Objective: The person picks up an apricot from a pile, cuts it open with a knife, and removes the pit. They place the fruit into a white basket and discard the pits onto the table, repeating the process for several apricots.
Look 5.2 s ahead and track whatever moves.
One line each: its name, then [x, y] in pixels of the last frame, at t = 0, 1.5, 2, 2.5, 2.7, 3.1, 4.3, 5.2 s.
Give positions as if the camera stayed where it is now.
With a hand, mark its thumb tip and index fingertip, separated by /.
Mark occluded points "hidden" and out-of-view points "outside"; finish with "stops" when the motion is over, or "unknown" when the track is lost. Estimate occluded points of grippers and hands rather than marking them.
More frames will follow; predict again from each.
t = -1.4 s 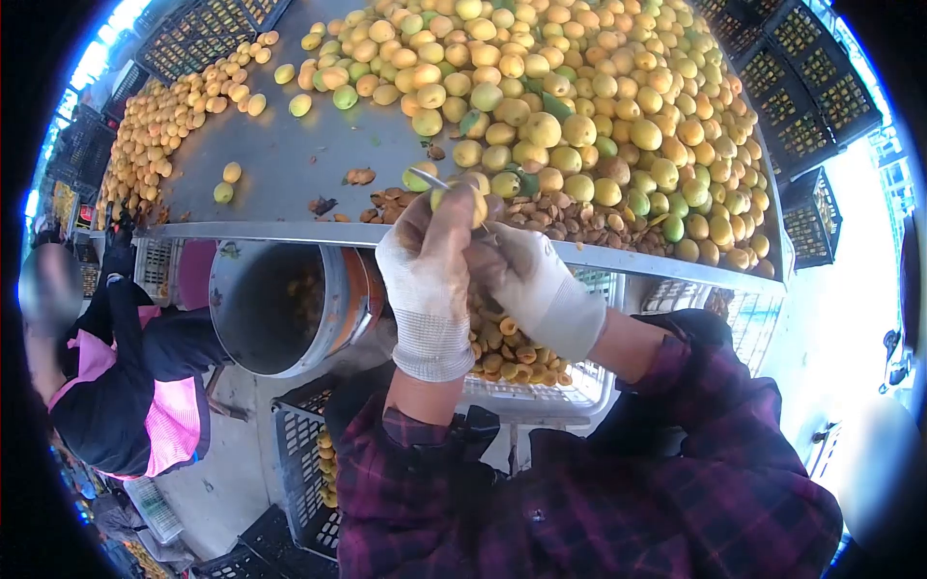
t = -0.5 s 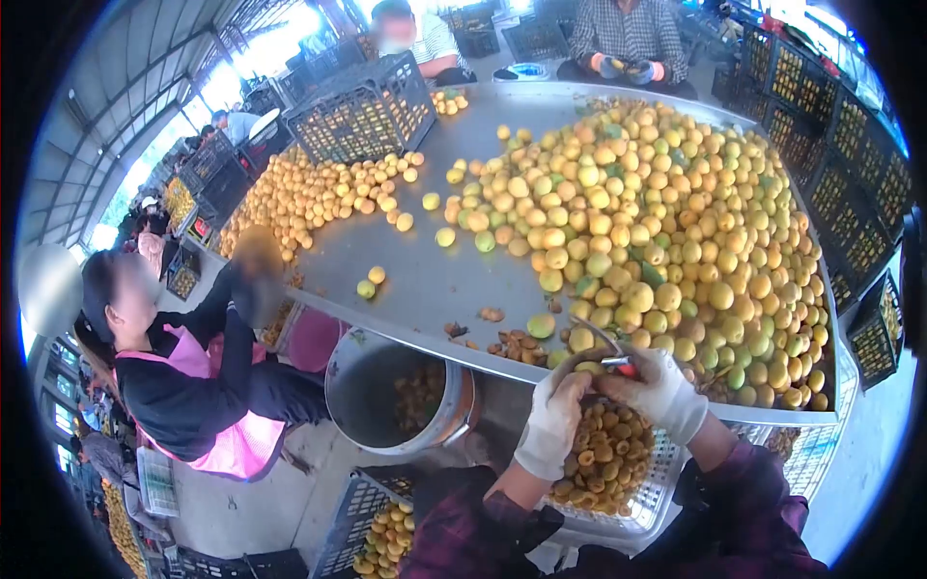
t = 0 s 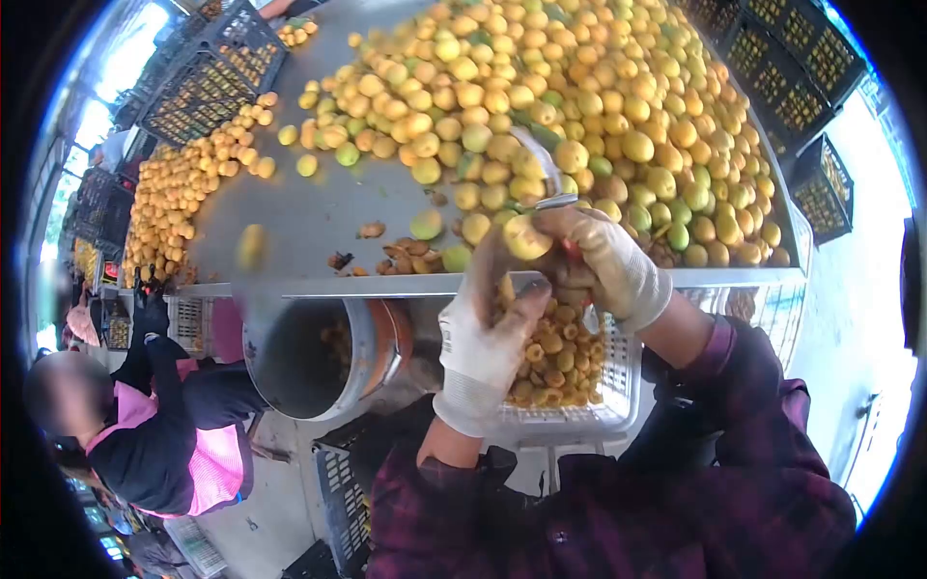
curved knife with red handle: [558, 200] [633, 151] [524, 277] [522, 268] [517, 264] [512, 267] [523, 258] [477, 237]
yellow apricot: [526, 239] [503, 261] [460, 246] [478, 244] [480, 248] [479, 255] [493, 263] [481, 248]
left hand: [531, 289]/[498, 233] [490, 263]/[508, 234] [424, 268]/[459, 241] [468, 261]/[458, 236] [470, 267]/[469, 264] [460, 254]/[476, 238] [503, 252]/[501, 251] [470, 233]/[485, 267]
right hand: [558, 232]/[537, 243] [594, 152]/[573, 174] [512, 301]/[513, 274] [501, 291]/[506, 288] [502, 287]/[502, 273] [494, 300]/[491, 270] [521, 294]/[517, 255] [494, 281]/[484, 284]

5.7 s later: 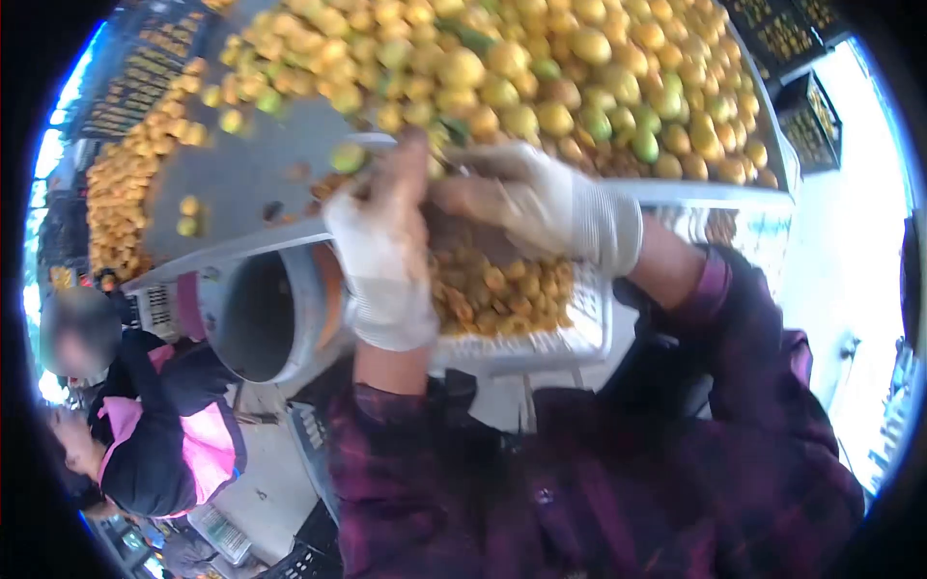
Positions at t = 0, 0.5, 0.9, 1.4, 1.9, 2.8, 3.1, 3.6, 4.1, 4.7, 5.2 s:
curved knife with red handle: [413, 149] [503, 167] [412, 143] [507, 138] [507, 124] [489, 140] [488, 126] [470, 143] [434, 10] [299, 17] [457, 151]
yellow apricot: [430, 164] [417, 162] [406, 160] [392, 158] [464, 173] hidden hidden hidden hidden hidden hidden
orange-yellow apricot: hidden hidden hidden hidden hidden hidden hidden hidden hidden [283, 78] [350, 214]
left hand: [412, 158]/[416, 147] [444, 145]/[451, 151] [428, 142]/[450, 176] [377, 156]/[395, 148] [443, 169]/[467, 160] [433, 161]/[445, 130] [451, 163]/[443, 123] [442, 178]/[431, 139] [556, 270]/[529, 230] [355, 199]/[268, 153] [379, 247]/[324, 172]
right hand: [447, 194]/[430, 193] [488, 210]/[469, 156] [466, 184]/[442, 195] [469, 175]/[455, 121] [474, 177]/[468, 153] [459, 188]/[448, 165] [460, 170]/[450, 161] [460, 174]/[453, 148] [408, 46]/[446, 26] [283, 65]/[306, 62] [443, 197]/[474, 189]

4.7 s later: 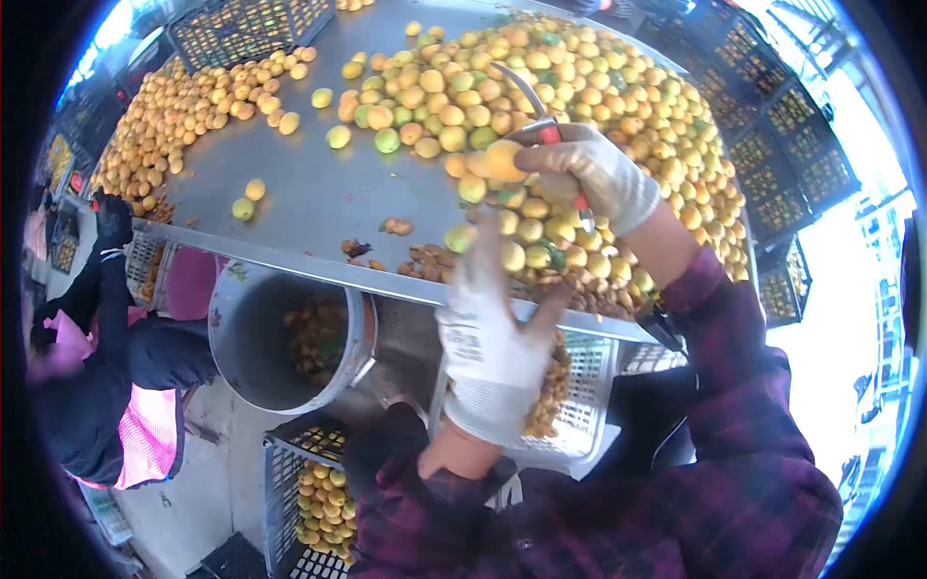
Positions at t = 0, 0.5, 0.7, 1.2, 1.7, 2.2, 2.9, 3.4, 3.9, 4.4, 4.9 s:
curved knife with red handle: [546, 126] [656, 297] [648, 323] [626, 309] [569, 300] [585, 294] [619, 261] [607, 260] [711, 264] [664, 279] [625, 259]
orange-yellow apricot: [503, 161] [574, 306] [581, 306] [576, 303] [554, 283] [573, 278] [580, 296] [569, 296] [556, 284] [538, 285] [552, 287]
left hand: [557, 293]/[503, 223] [591, 334]/[561, 269] [590, 332]/[567, 263] [588, 327]/[571, 272] [586, 290]/[559, 260] [582, 287]/[566, 256] [585, 316]/[573, 262] [585, 312]/[571, 270] [558, 286]/[545, 257] [547, 282]/[528, 258] [558, 286]/[541, 266]
right hand: [526, 157]/[516, 158] [657, 319]/[637, 315] [646, 345]/[639, 323] [623, 335]/[624, 305] [562, 329]/[567, 301] [607, 316]/[584, 341] [610, 274]/[594, 302] [604, 259]/[580, 297] [728, 249]/[661, 226] [623, 262]/[608, 256] [626, 227]/[603, 232]

